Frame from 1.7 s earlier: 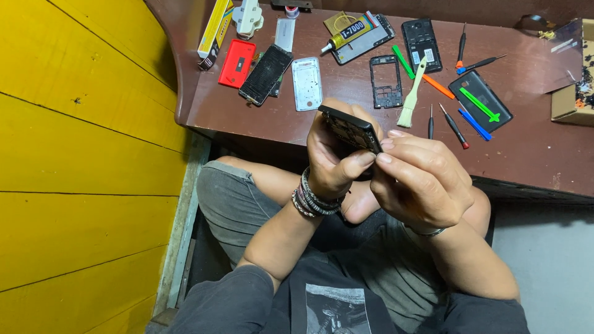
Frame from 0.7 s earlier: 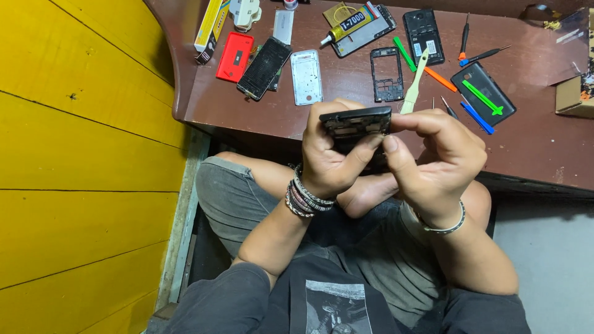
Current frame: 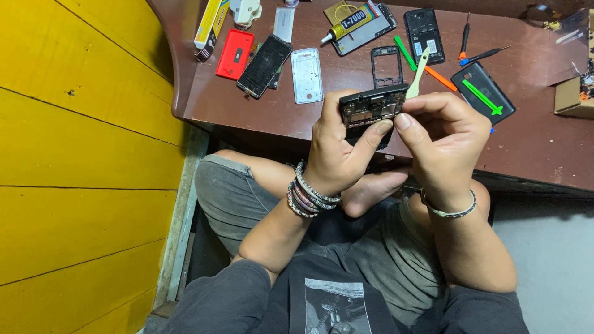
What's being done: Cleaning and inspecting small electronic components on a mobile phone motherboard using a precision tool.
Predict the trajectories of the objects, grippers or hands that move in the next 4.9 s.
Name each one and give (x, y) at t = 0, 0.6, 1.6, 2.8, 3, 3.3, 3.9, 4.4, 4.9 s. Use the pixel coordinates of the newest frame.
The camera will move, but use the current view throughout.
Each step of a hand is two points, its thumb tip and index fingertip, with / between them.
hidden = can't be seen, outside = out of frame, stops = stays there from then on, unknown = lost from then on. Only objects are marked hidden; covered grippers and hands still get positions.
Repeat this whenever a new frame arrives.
opened black smartphone with exposed motherboard: (371, 117) (376, 113) (381, 114) (371, 116) (372, 116) (374, 115) (374, 118) (361, 123) (362, 147)
left hand: (386, 127)/(364, 100) (390, 122)/(369, 95) (382, 127)/(371, 97) (383, 124)/(363, 100) (383, 124)/(364, 100) (382, 124)/(364, 98) (379, 133)/(363, 104) (372, 127)/(360, 90) (355, 146)/(375, 112)
right hand: (401, 122)/(408, 108) (404, 116)/(410, 103) (403, 122)/(407, 111) (396, 119)/(402, 108) (396, 119)/(402, 108) (397, 119)/(404, 109) (398, 127)/(405, 117) (397, 131)/(398, 112) (374, 166)/(382, 140)

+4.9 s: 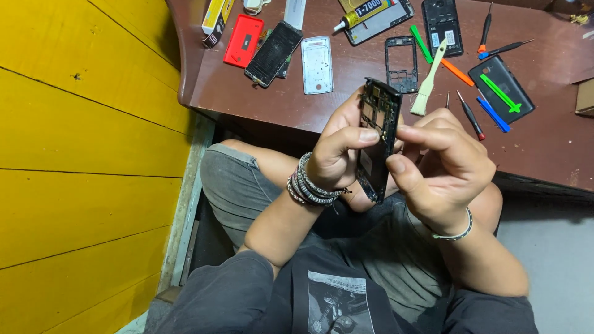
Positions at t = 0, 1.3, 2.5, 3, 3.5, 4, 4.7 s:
opened black smartphone with exposed motherboard: (378, 139) (398, 121) (383, 119) (385, 120) (382, 120) (375, 125) (377, 130)
left hand: (370, 138)/(394, 103) (395, 139)/(398, 95) (384, 134)/(372, 89) (385, 136)/(376, 90) (383, 136)/(376, 88) (390, 136)/(372, 95) (392, 143)/(377, 106)
right hand: (390, 159)/(399, 132) (417, 115)/(423, 115) (409, 114)/(415, 108) (410, 121)/(420, 114) (411, 122)/(421, 120) (403, 130)/(413, 133) (401, 139)/(415, 144)

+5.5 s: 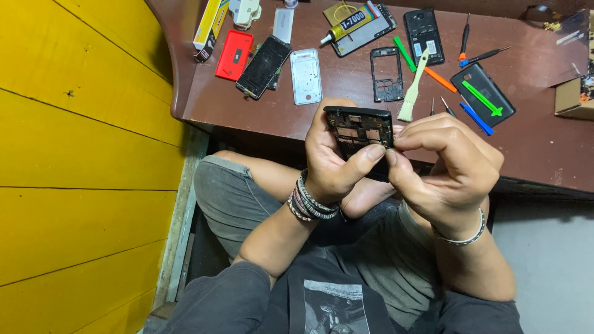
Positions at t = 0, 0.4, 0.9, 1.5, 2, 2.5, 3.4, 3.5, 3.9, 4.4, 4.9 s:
opened black smartphone with exposed motherboard: (360, 135) (357, 135) (359, 144) (378, 142) (382, 135) (379, 131) (376, 130) (376, 130) (376, 131) (351, 133) (354, 140)
left hand: (376, 150)/(360, 113) (375, 147)/(357, 114) (377, 159)/(355, 125) (394, 156)/(372, 116) (391, 151)/(372, 113) (391, 146)/(371, 104) (386, 149)/(368, 108) (386, 149)/(368, 108) (388, 150)/(366, 112) (364, 126)/(350, 90) (351, 134)/(350, 99)
right hand: (392, 153)/(403, 143) (388, 145)/(399, 143) (401, 155)/(409, 137) (412, 151)/(421, 134) (415, 143)/(422, 127) (411, 135)/(414, 119) (407, 140)/(409, 123) (407, 141)/(408, 121) (402, 143)/(405, 124) (380, 129)/(373, 112) (361, 152)/(365, 128)

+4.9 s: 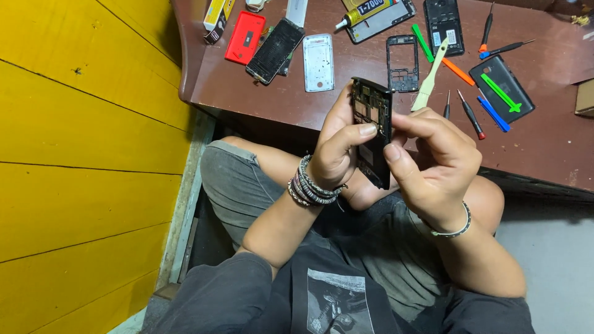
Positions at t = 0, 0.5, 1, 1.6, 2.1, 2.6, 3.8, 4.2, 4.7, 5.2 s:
opened black smartphone with exposed motherboard: (373, 133) (372, 116) (369, 114) (366, 115) (371, 118) (371, 117) (368, 115) (368, 115) (368, 111) (373, 109)
left hand: (369, 127)/(371, 91) (384, 121)/(375, 87) (383, 107)/(370, 89) (378, 110)/(364, 100) (377, 109)/(369, 102) (377, 108)/(372, 97) (370, 108)/(372, 100) (370, 106)/(372, 100) (371, 108)/(371, 94) (375, 108)/(377, 102)
right hand: (381, 145)/(386, 122) (393, 126)/(392, 109) (389, 116)/(388, 98) (385, 109)/(384, 103) (389, 106)/(385, 109) (388, 106)/(385, 110) (386, 102)/(381, 106) (384, 102)/(379, 106) (384, 104)/(378, 106) (390, 100)/(383, 111)

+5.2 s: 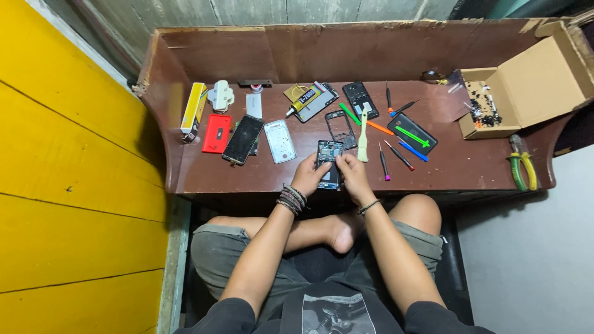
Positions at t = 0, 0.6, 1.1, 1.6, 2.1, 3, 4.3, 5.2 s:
opened black smartphone with exposed motherboard: (329, 164) (328, 154) (324, 147) (327, 147) (330, 158) (329, 174) stops
left hand: (330, 163)/(330, 159) (328, 163)/(326, 159) (325, 164)/(323, 160) (325, 165)/(325, 163) (321, 164)/(316, 151) (308, 161)/(312, 159) (314, 164)/(309, 154) (312, 165)/(306, 145)
right hand: (338, 156)/(336, 165) (341, 157)/(337, 162) (333, 165)/(334, 172) (333, 165)/(334, 171) (334, 151)/(332, 145) (332, 161)/(329, 158) stops

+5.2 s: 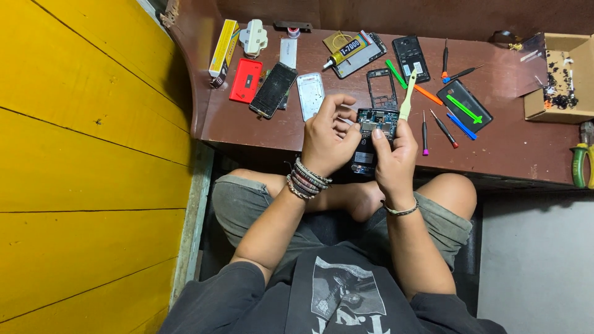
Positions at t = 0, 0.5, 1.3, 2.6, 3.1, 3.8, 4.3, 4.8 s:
left hand: (353, 127)/(351, 102) (350, 125)/(349, 99) (354, 126)/(355, 101) (358, 123)/(360, 95) stops

